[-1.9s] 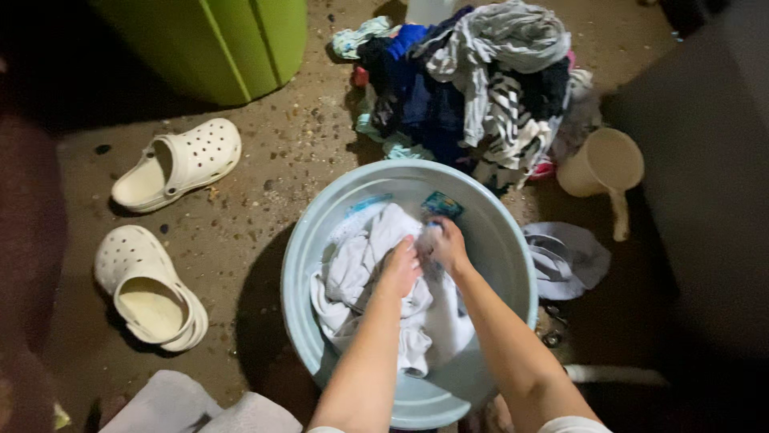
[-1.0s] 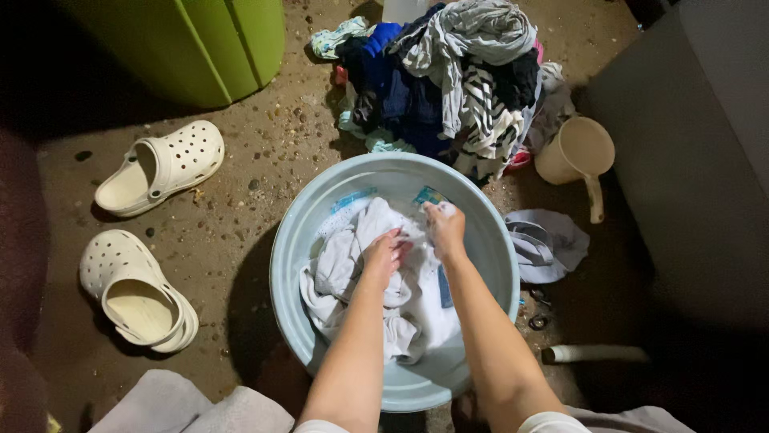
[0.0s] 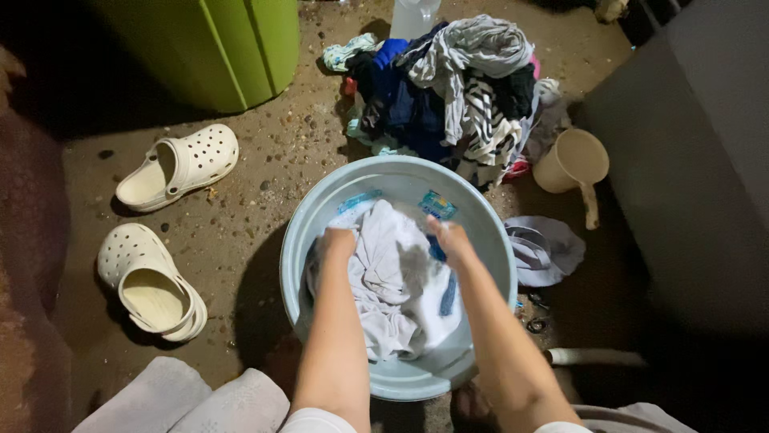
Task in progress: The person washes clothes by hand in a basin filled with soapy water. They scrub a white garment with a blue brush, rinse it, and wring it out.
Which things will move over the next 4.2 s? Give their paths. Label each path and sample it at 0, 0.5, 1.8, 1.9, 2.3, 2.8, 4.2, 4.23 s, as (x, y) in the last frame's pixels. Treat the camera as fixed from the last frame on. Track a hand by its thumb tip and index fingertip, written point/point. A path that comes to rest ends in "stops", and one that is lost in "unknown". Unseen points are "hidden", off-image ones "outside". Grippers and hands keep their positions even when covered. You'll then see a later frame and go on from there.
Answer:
white garment: (382, 274) (397, 285) (440, 280) (429, 279) (412, 272) (430, 306) (407, 265) (408, 273)
small blue soap piece: (436, 249) (457, 98) hidden hidden hidden hidden hidden hidden
left hand: (348, 227)/(336, 225) (395, 228)/(397, 238) (398, 214)/(394, 217) (397, 209)/(406, 212) (492, 229)/(482, 239) (612, 308)/(584, 315) (371, 177)/(382, 174) (378, 178)/(389, 175)
right hand: (429, 214)/(429, 226) (424, 202)/(411, 187) (520, 217)/(523, 224) (489, 222)/(486, 225) (413, 261)/(410, 253) (430, 281)/(427, 267) (431, 261)/(433, 245) (419, 270)/(418, 254)

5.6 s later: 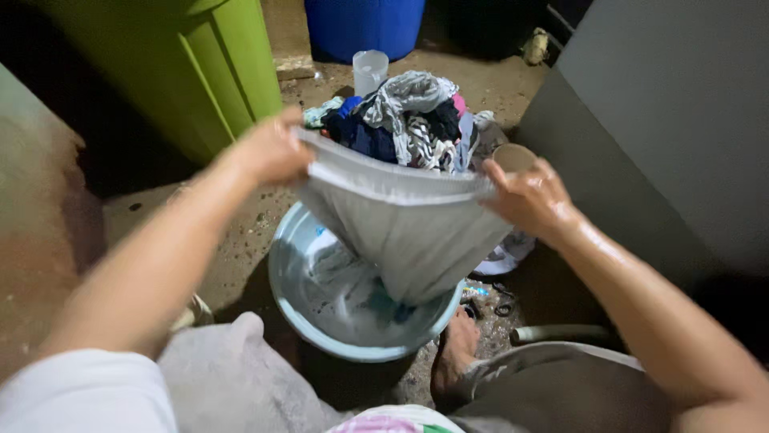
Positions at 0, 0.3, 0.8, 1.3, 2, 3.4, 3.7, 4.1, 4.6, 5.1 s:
white garment: (396, 216) (388, 121) (371, 233) (373, 119) (366, 241) (370, 145) (363, 269) (370, 230) (473, 137) (479, 142)
left hand: (308, 151)/(301, 119) (258, 90)/(263, 52) (264, 182)/(273, 186) (238, 122)/(244, 120) (307, 192)/(298, 152) (316, 91)/(340, 91) (351, 203)/(377, 209) (363, 264)/(385, 275) (333, 196)/(334, 194) (336, 198)/(320, 211)
right hand: (484, 199)/(486, 169) (571, 55)/(572, 43) (486, 199)/(471, 194) (566, 54)/(599, 19) (459, 206)/(478, 186) (399, 171)/(421, 90) (365, 242)/(364, 209) (411, 190)/(408, 170) outside unknown

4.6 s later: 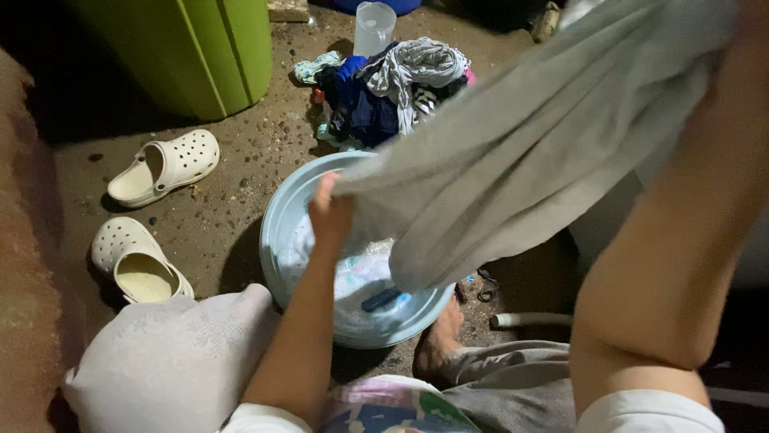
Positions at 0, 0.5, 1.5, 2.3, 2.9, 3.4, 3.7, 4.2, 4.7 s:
white garment: (529, 150) (510, 143) (478, 168) (481, 197) (378, 238) (356, 235) (357, 234) (379, 233) (384, 225)
left hand: (347, 185)/(348, 182) (349, 186)/(328, 196) (368, 178)/(370, 175) (367, 186)/(366, 182) (344, 197)/(346, 192) (320, 192)/(321, 183) (329, 196)/(333, 186) (361, 261)/(357, 248) (339, 204)/(343, 208)

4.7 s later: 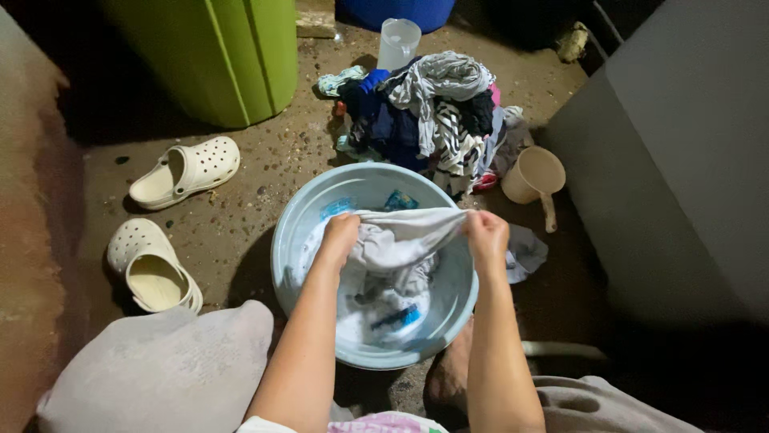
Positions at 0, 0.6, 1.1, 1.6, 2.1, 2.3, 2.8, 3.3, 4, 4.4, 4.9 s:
white garment: (402, 241) (379, 243) (394, 243) (384, 253) (388, 249) (387, 250) (379, 250) (400, 234) (399, 214) (402, 240) (386, 240)
left hand: (358, 218)/(362, 221) (350, 198)/(355, 204) (389, 218)/(383, 226) (401, 220)/(399, 232) (387, 209)/(398, 224) (386, 210)/(394, 222) (444, 248)/(440, 264) (366, 193)/(377, 202) (388, 215)/(401, 239) (400, 216)/(395, 209) (364, 190)/(371, 187)
right hand: (473, 210)/(468, 219) (385, 276)/(386, 277) (372, 269)/(370, 266) (401, 236)/(391, 231) (394, 240)/(385, 243) (396, 237)/(389, 238) (407, 265)/(426, 265) (439, 221)/(431, 217) (446, 181)/(445, 171) (424, 209)/(411, 195) (414, 233)/(409, 233)

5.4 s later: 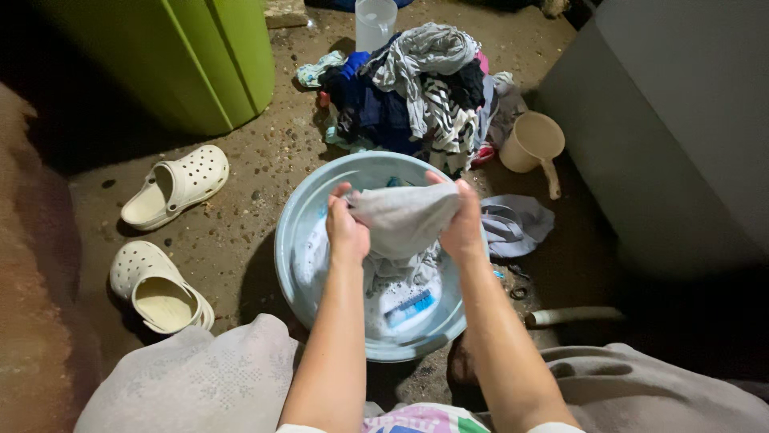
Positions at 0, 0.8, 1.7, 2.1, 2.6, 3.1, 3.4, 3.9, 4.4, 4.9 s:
white garment: (402, 220) (382, 235) (400, 235) (399, 224) (395, 232) (395, 229) (391, 232) (374, 277) (378, 255) (379, 255)
blue scrub brush: (410, 309) (410, 309) (410, 309) (410, 309) (399, 295) (402, 265) (423, 180) (391, 240) (385, 180) (389, 181)
left hand: (344, 197)/(347, 188) (368, 214)/(385, 215) (361, 210)/(361, 199) (356, 211)/(355, 204) (366, 225)/(360, 230) (364, 234)/(355, 230) (367, 229)/(361, 233) (356, 236)/(347, 236) (348, 239)/(351, 233) (347, 239)/(352, 234)
right hand: (451, 192)/(445, 191) (355, 235)/(363, 236) (440, 232)/(437, 220) (443, 202)/(449, 188) (413, 325)/(395, 305) (411, 289)/(399, 269) (416, 203)/(423, 184) (384, 261)/(394, 250) (392, 210)/(385, 188) (396, 204)/(397, 191)

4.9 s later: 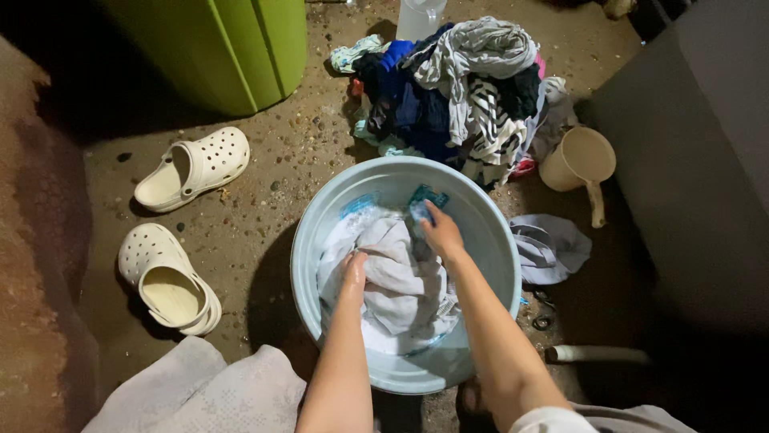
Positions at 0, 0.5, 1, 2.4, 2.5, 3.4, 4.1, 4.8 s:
blue scrub brush: (422, 213) (466, 247) (428, 219) (402, 272) (387, 280) (390, 275) (447, 260) (393, 282)
left hand: (364, 256)/(369, 250) (372, 238)/(371, 236) (377, 254)/(380, 247) (378, 262)/(388, 263) (377, 262)/(388, 262) (375, 262)/(386, 266) (381, 263)/(393, 265) (380, 265)/(387, 275)
right hand: (422, 223)/(423, 207) (469, 234)/(456, 238) (434, 232)/(436, 213) (395, 280)/(395, 257) (386, 296)/(383, 268) (389, 292)/(387, 265) (422, 273)/(430, 248) (387, 292)/(391, 266)

